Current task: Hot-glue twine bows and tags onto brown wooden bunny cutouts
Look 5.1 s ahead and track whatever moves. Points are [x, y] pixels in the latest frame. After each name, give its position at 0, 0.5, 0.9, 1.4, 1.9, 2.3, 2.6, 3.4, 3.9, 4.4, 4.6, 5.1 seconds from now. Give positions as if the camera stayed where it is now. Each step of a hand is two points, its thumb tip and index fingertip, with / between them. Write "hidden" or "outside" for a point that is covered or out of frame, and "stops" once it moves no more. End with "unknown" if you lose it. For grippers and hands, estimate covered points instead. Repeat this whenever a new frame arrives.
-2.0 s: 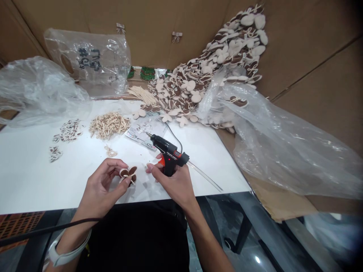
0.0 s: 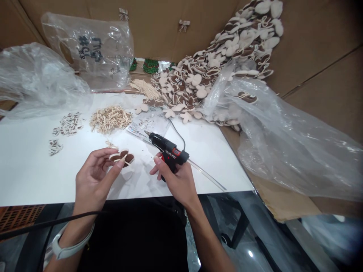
brown bunny cutout with bow and tag: [123, 159] [121, 159] [123, 162] [124, 163] [120, 158] [123, 162] [121, 162] [123, 164] [125, 165] [122, 159] [128, 160] [133, 167]
left hand: [123, 160]/[117, 152] [121, 158]/[115, 149] [124, 161]/[112, 153] [125, 161]/[113, 154] [120, 157]/[109, 147] [124, 159]/[111, 149] [122, 160]/[110, 147] [125, 162]/[112, 152] [125, 163]/[111, 154] [122, 156]/[116, 147] [127, 159]/[123, 151] [134, 168]/[134, 161]
right hand: [152, 155]/[153, 159] [152, 156]/[153, 160] [152, 155]/[153, 159] [152, 156]/[153, 160] [153, 155]/[153, 159] [153, 155]/[152, 159] [153, 155]/[152, 160] [153, 155]/[151, 160] [152, 155]/[152, 160] [150, 157]/[152, 160] [143, 166]/[154, 160] [139, 174]/[152, 162]

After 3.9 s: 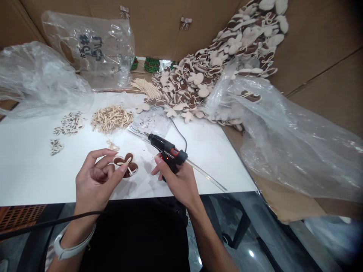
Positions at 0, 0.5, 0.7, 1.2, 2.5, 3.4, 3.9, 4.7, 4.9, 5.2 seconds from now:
brown bunny cutout with bow and tag: [126, 165] [123, 159] [129, 160] [135, 167] [138, 168] [126, 152] [122, 154] [190, 67] hidden hidden
left hand: [126, 163]/[112, 153] [123, 156]/[117, 147] [128, 159]/[124, 151] [135, 168]/[135, 161] [137, 168]/[138, 163] [117, 154]/[114, 152] [115, 155]/[113, 151] [175, 58]/[177, 72] unknown
right hand: [154, 155]/[153, 160] [152, 157]/[154, 160] [144, 166]/[156, 160] [140, 174]/[153, 162] [143, 178]/[149, 169] [144, 167]/[152, 164] [146, 167]/[150, 169] [147, 167]/[151, 158] [147, 167]/[150, 156] [147, 167]/[151, 155]

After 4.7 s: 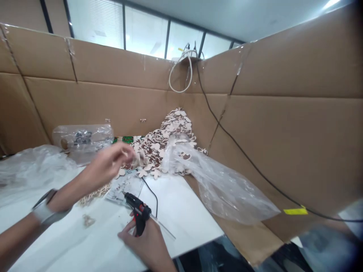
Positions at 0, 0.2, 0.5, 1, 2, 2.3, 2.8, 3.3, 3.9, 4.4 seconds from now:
black hot glue gun: [139, 209] [139, 208] [139, 208] [140, 208] [141, 208] [140, 208] [140, 208] [141, 207] [131, 221] [126, 231]
brown bunny cutout with bow and tag: [136, 157] [135, 91] hidden hidden hidden hidden hidden hidden hidden hidden
brown bunny cutout: hidden hidden hidden hidden hidden hidden hidden [36, 228] [98, 239] [96, 242]
left hand: [128, 156]/[132, 159] [116, 124]/[102, 102] [77, 137]/[71, 127] [55, 146]/[61, 143] outside outside unknown
right hand: [122, 234]/[126, 223] [121, 234]/[125, 220] [121, 234]/[126, 219] [122, 233]/[127, 220] [125, 228]/[127, 234] [124, 230]/[127, 234] [124, 232]/[128, 230] [123, 228]/[127, 231] [128, 214]/[137, 256] [122, 224]/[139, 259]

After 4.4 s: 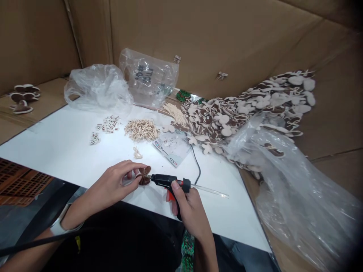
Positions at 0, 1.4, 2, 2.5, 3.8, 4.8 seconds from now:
black hot glue gun: [172, 185] [171, 184] [177, 182] [189, 177] stops
brown bunny cutout: [143, 176] [143, 176] [143, 174] [144, 175] [153, 182] [153, 182]
left hand: [142, 176]/[148, 169] [142, 176]/[148, 169] [140, 174]/[142, 162] [142, 175]/[145, 166] [135, 165]/[135, 163] [133, 155]/[134, 150]
right hand: [172, 177]/[176, 211] [168, 178]/[168, 204] [175, 177]/[167, 193] [187, 174]/[174, 188] [178, 175]/[175, 176] [183, 174]/[177, 177]

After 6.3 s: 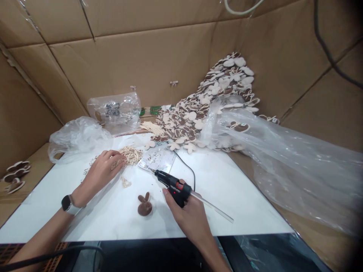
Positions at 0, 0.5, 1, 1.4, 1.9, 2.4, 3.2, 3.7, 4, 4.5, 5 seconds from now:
black hot glue gun: [174, 186] [173, 186] [177, 185] [177, 186] [176, 183] [173, 178] [168, 181] [165, 182] [164, 182] [178, 183] [180, 187]
cream twine bow: hidden [120, 156] [119, 159] [118, 170] [134, 194] [142, 195] [144, 202] stops
left hand: [124, 162]/[125, 160] [120, 156]/[119, 157] [118, 161]/[120, 159] [117, 166]/[120, 168] [129, 184]/[131, 196] [134, 193]/[135, 188] [147, 207]/[145, 194] [147, 207]/[146, 193] [147, 207]/[146, 194] [147, 207]/[148, 197] [139, 205]/[143, 197]
right hand: [165, 187]/[166, 193] [163, 187]/[164, 196] [165, 185]/[172, 211] [160, 187]/[162, 205] [139, 198]/[144, 191] [147, 192]/[150, 195] [148, 198]/[149, 200] [147, 199]/[148, 203] [147, 199]/[150, 201] [156, 197]/[161, 197] [158, 200]/[161, 200]

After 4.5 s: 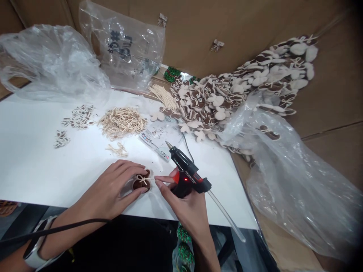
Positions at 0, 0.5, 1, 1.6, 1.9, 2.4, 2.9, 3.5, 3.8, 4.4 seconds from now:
black hot glue gun: [187, 170] [187, 174] [185, 175] [166, 170] [166, 170] [165, 169] [177, 177] [172, 172] [173, 173] [178, 173]
left hand: [145, 186]/[148, 175] [137, 181]/[143, 175] [133, 182]/[142, 178] [134, 181]/[143, 178] [135, 181]/[142, 177] [134, 181]/[141, 178] [140, 179]/[145, 174] [138, 179]/[146, 175] stops
right hand: [158, 178]/[162, 177] [159, 181]/[160, 180] [158, 183]/[154, 182] [147, 178]/[143, 175] [146, 180]/[145, 175] [146, 181]/[145, 173] [152, 183]/[153, 182] [152, 182]/[153, 180] stops

